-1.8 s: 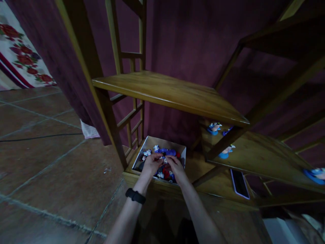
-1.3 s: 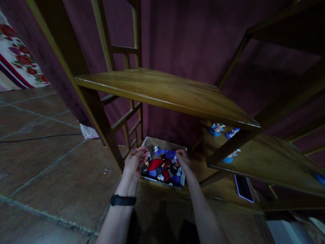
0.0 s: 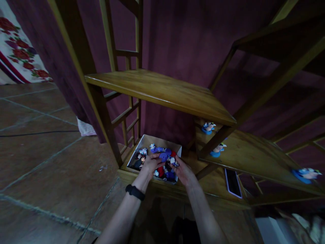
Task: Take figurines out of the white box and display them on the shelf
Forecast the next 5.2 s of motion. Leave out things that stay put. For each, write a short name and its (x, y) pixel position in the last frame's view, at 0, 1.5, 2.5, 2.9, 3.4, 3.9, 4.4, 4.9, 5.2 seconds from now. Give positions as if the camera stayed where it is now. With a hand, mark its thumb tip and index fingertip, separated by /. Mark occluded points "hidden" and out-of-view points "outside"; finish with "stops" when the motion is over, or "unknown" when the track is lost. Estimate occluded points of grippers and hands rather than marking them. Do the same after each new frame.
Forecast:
right hand: (176, 158)/(174, 159) (172, 162)/(167, 157) (170, 162)/(169, 152) (169, 159)/(169, 157) (169, 160)/(168, 157) (170, 160)/(168, 157) (170, 158)/(169, 153) (169, 158)/(168, 153) (169, 159)/(169, 156)

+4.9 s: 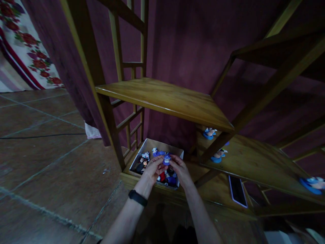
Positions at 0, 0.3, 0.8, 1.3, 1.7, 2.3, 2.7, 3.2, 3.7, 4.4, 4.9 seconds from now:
small white and purple figurine with purple base: (167, 159) (167, 161) (168, 160) (169, 160) (170, 161) (171, 161) (169, 162) (169, 162) (168, 162) (148, 152) (145, 150)
left hand: (165, 159)/(165, 157) (167, 161)/(165, 159) (166, 163)/(165, 160) (170, 163)/(167, 160) (170, 165)/(167, 163) (169, 167)/(171, 159) (167, 168)/(171, 160) (167, 169)/(169, 165) (165, 166)/(168, 162) (151, 155)/(147, 154) (147, 154)/(145, 152)
right hand: (171, 162)/(170, 157) (171, 163)/(170, 160) (170, 164)/(170, 162) (170, 162)/(169, 161) (169, 165)/(168, 165) (172, 164)/(169, 161) (172, 164)/(171, 160) (169, 166)/(168, 162) (173, 162)/(171, 160) (179, 162)/(177, 160) (170, 179)/(163, 179)

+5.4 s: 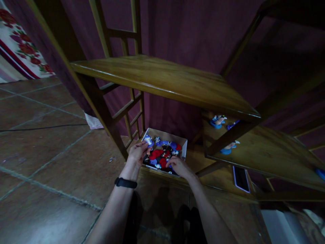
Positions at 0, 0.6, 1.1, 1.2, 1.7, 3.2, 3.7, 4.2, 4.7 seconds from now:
small white and purple figurine with purple base: (148, 141) (149, 140) (156, 144) (158, 145) (171, 151) (176, 159) (181, 155) stops
left hand: (149, 145)/(148, 143) (148, 145)/(148, 142) (155, 148)/(153, 144) (159, 150)/(157, 145) (170, 155)/(168, 149) (174, 164)/(176, 160) (174, 166)/(178, 154) stops
right hand: (172, 164)/(165, 167) (178, 158)/(172, 159) (175, 157)/(170, 156) (173, 156)/(169, 152) (171, 155)/(171, 149) (176, 163)/(175, 159) (180, 160)/(182, 160) (179, 163)/(182, 161) (179, 162)/(179, 157)

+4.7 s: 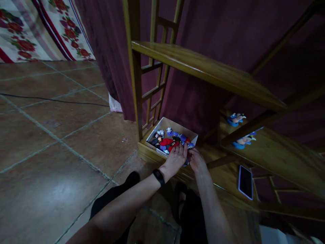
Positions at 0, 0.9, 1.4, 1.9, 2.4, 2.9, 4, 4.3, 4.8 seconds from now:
small white and purple figurine with purple base: (190, 146) (189, 145) (182, 143) (181, 142) (182, 144) (181, 143) (183, 144) stops
left hand: (182, 154)/(186, 145) (180, 154)/(185, 144) (182, 146)/(181, 144) (181, 145)/(179, 144) (182, 146)/(180, 144) (181, 145)/(179, 144) (183, 147)/(181, 145) stops
right hand: (187, 151)/(189, 146) (186, 150)/(187, 146) (184, 148)/(184, 144) (183, 147)/(184, 143) (184, 146)/(184, 145) (185, 145)/(184, 144) (184, 146)/(184, 146) (184, 146)/(184, 146) (183, 146)/(182, 145)

